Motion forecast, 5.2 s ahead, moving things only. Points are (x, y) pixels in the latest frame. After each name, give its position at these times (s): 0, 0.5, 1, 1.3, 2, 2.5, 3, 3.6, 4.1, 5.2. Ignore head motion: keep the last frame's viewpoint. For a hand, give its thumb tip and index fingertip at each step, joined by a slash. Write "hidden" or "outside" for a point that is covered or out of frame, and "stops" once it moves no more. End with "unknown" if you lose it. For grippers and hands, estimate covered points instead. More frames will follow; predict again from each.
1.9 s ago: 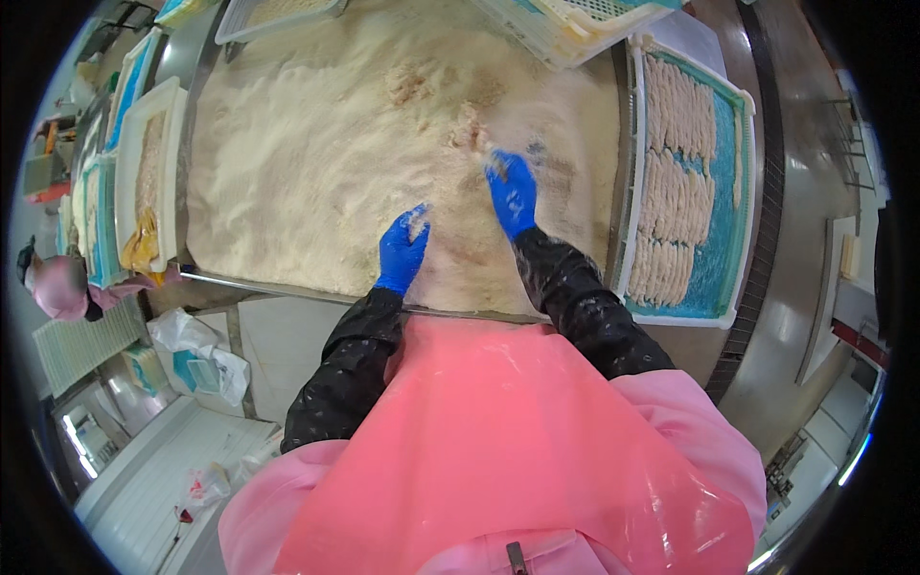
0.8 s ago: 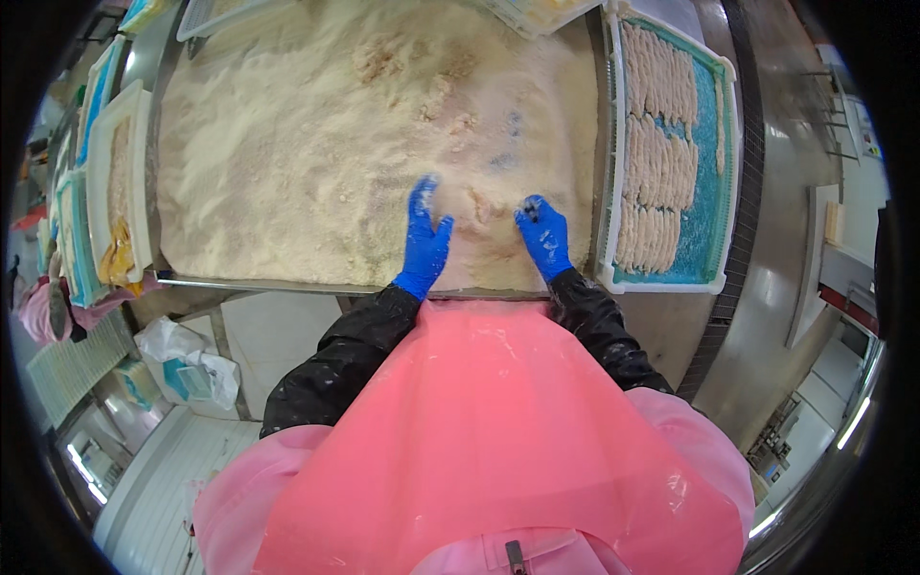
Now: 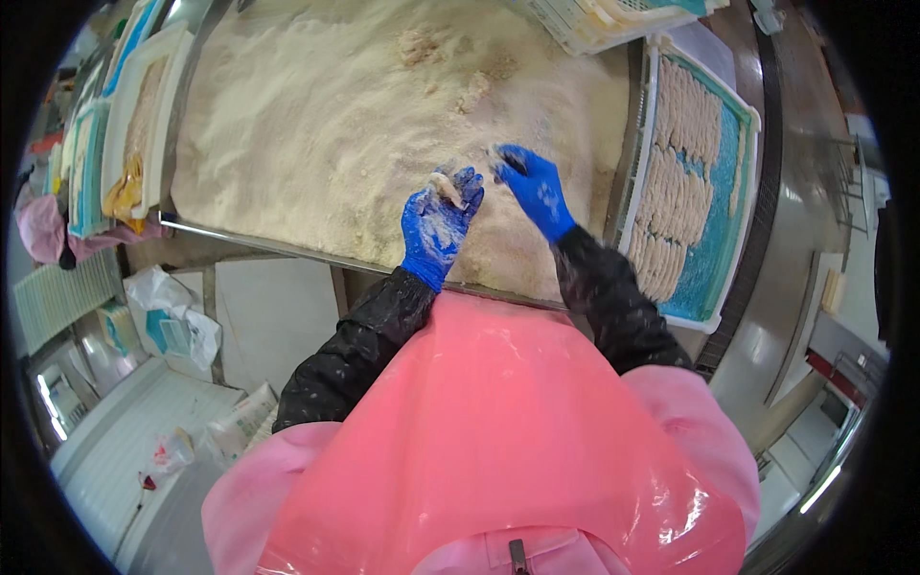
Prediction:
breaded chicken strip: (447, 188) (466, 198) (490, 202) (456, 201) (417, 198) (410, 203) (412, 207) (418, 203) (427, 202) (430, 195)
breaded chicken strip: hidden hidden hidden hidden (485, 99) (466, 167) stops
breaded chicken strip: hidden hidden hidden hidden hidden hidden hidden hidden (498, 105) (587, 142)
left hand: (433, 188)/(452, 169) (450, 181)/(465, 155) (464, 179)/(500, 155) (429, 179)/(459, 164) (399, 171)/(414, 159) (393, 171)/(407, 167) (398, 177)/(412, 172) (405, 175)/(418, 168) (416, 173)/(432, 165) (419, 168)/(435, 157)
right hand: (495, 166)/(495, 151) (472, 221)/(480, 202) (497, 211)/(509, 161) (444, 198)/(442, 155) (503, 99)/(503, 90) (504, 179)/(493, 164) (517, 120)/(519, 111) (523, 140)/(527, 126) (507, 117)/(514, 108) (582, 194)/(587, 178)

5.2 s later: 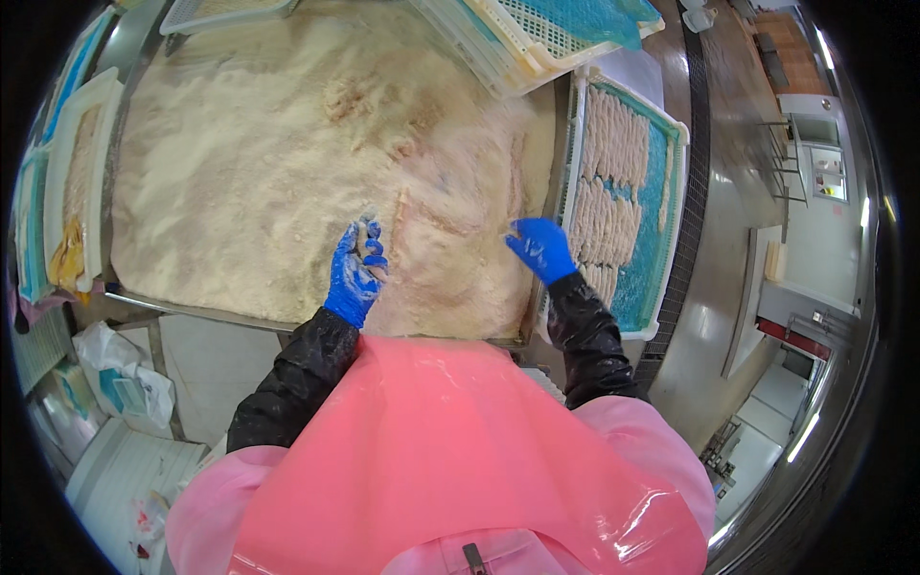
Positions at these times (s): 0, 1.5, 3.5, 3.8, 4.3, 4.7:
breaded chicken strip: (367, 254) (359, 258) (474, 253) (497, 255) (589, 263) (633, 280)
left hand: (353, 227)/(369, 214) (342, 230)/(358, 219) (466, 243)/(473, 217) (481, 248)/(484, 232) (594, 263)/(593, 229) (540, 266)/(523, 229)
right hand: (512, 235)/(517, 218) (445, 182)/(450, 171) (504, 268)/(501, 228) (518, 268)/(520, 228) (619, 277)/(607, 245) (635, 275)/(647, 256)

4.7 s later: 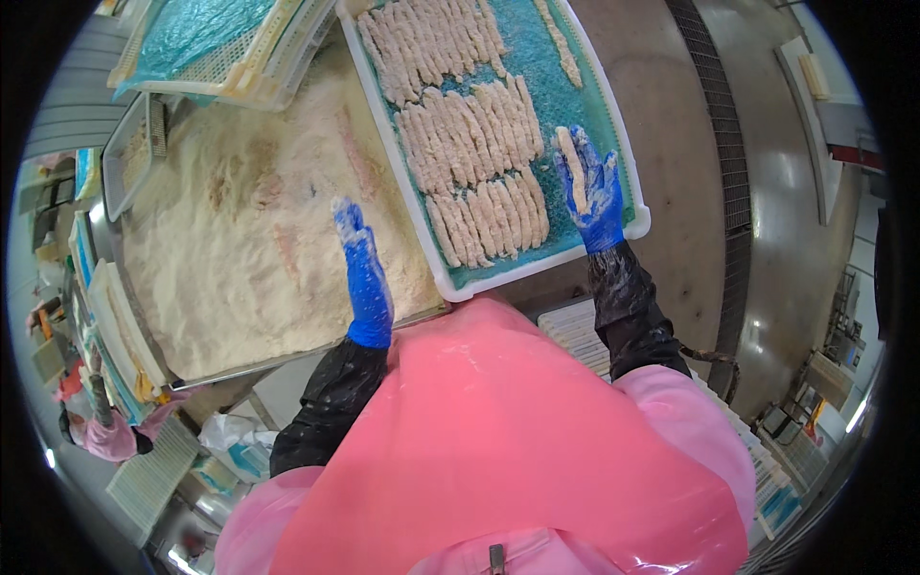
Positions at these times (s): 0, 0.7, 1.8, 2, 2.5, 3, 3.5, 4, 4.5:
breaded chicken strip: (574, 168) (530, 112) (539, 110) stops
breaded chicken strip: (356, 155) (356, 155) (356, 155) (356, 155) (360, 245) (340, 248) (368, 232) (496, 5) (495, 21)
left hand: (363, 236)/(343, 207) (340, 290)/(322, 268) (340, 225)/(323, 201) (337, 218)/(321, 196) (336, 232)/(350, 217) (342, 232)/(363, 220) (336, 239)/(376, 240) (330, 242)/(368, 249) (331, 240)/(365, 248)
right hand: (563, 162)/(568, 129) (535, 122)/(523, 99) (365, 222)/(374, 206) (375, 252)/(386, 227) (371, 221)/(380, 186) (345, 257)/(345, 230) (396, 209)/(387, 210) (512, 16)/(527, 14) (520, 5)/outside

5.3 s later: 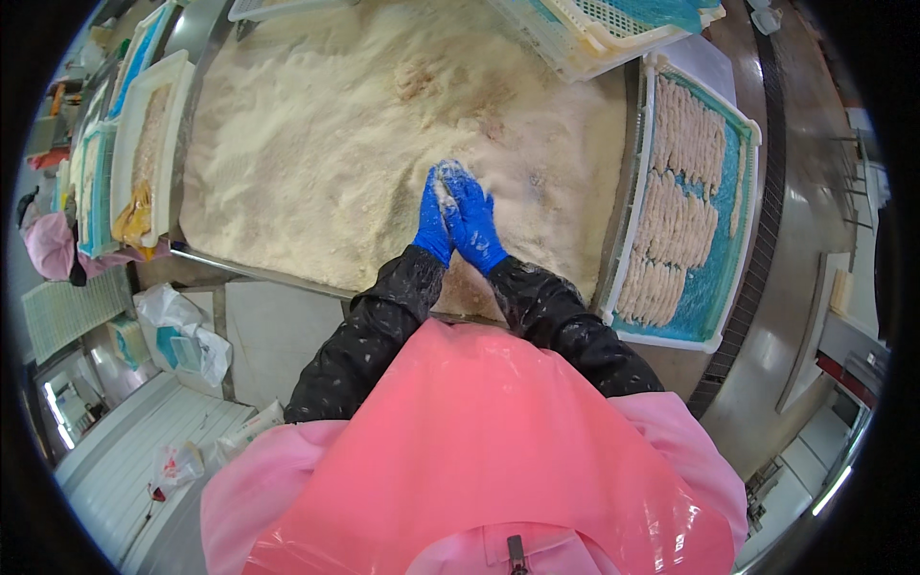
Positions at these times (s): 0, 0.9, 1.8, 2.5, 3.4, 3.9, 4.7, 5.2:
breaded chicken strip: (444, 194) (456, 247) (713, 239) stops
breaded chicken strip: hidden hidden hidden hidden (497, 126) (481, 208) (475, 235) (468, 241)
left hand: (435, 182)/(445, 170) (425, 220)/(469, 230) (408, 219)/(440, 233) (417, 220)/(441, 231) (434, 228)/(454, 237) (428, 227)/(444, 229) (441, 217)/(441, 205) (441, 227)/(444, 217)
right hand: (448, 201)/(458, 169) (466, 239)/(468, 226) (713, 245)/(715, 243) (718, 239)/(719, 237) (502, 129)/(504, 117) (490, 216)/(483, 206) (493, 230)/(490, 225) (497, 248)/(502, 233)

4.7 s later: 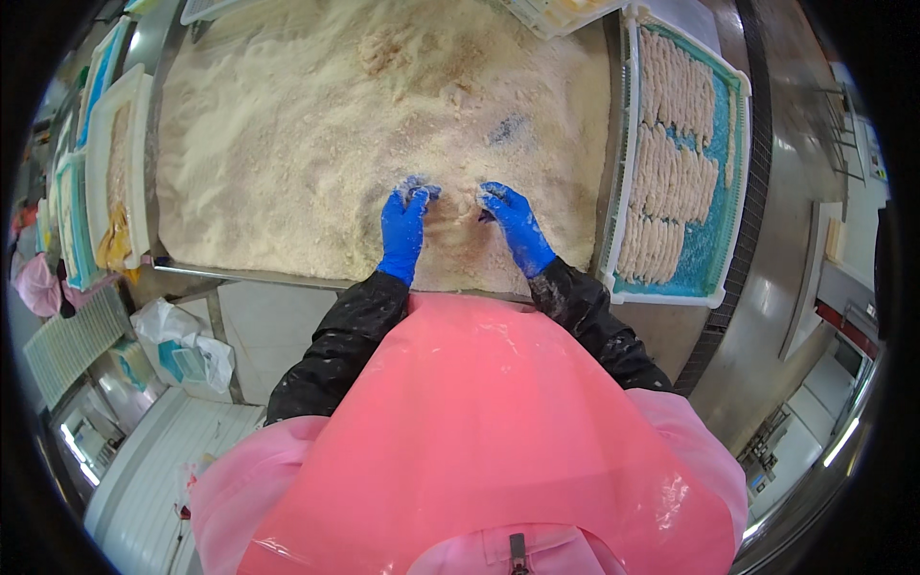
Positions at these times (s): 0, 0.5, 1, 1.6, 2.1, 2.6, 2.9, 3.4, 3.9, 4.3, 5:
breaded chicken strip: (463, 206) (456, 213) (471, 212) (469, 198) (469, 198) (455, 201) (445, 187) (457, 189) (445, 200) (464, 202) (507, 208)
left hand: (424, 192)/(423, 179) (425, 202)/(427, 191) (437, 207)/(440, 196) (435, 204)/(419, 183) (439, 201)/(422, 180) (434, 184)/(473, 174) (406, 205)/(410, 188) (458, 194)/(459, 176) (417, 180)/(436, 156) (445, 177)/(464, 151) (486, 196)/(496, 164)
right hand: (481, 199)/(477, 194) (487, 218)/(491, 201) (502, 208)/(500, 197) (498, 194)/(507, 180) (506, 199)/(516, 172) (452, 190)/(459, 161) (541, 144)/(547, 129) (538, 216)/(544, 197) (509, 211)/(510, 192) (476, 230)/(479, 212) (520, 209)/(515, 165)

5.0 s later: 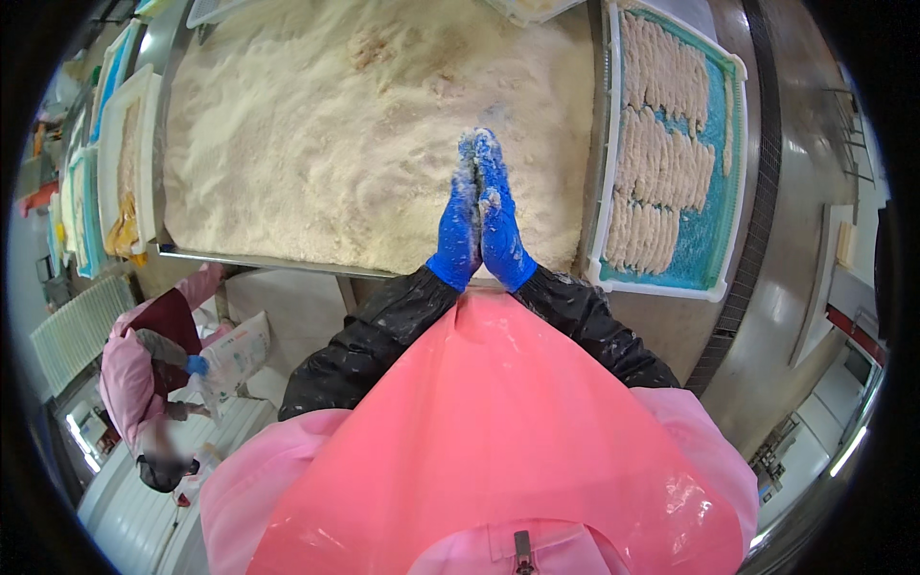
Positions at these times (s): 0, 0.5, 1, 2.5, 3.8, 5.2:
breaded chicken strip: (477, 187) (610, 168) (716, 181) (706, 170) stops
breaded chicken strip: hidden hidden hidden (428, 113) (414, 184) (376, 188)
left hand: (461, 178)/(474, 147) (566, 172)/(561, 143) (542, 164)/(518, 127) (402, 192)/(408, 181) (398, 165)/(421, 145) (344, 162)/(353, 143)
right hand: (492, 188)/(491, 147) (612, 187)/(598, 150) (722, 172)/(714, 155) (437, 125)/(428, 108) (423, 186)/(421, 160) (390, 198)/(388, 179)

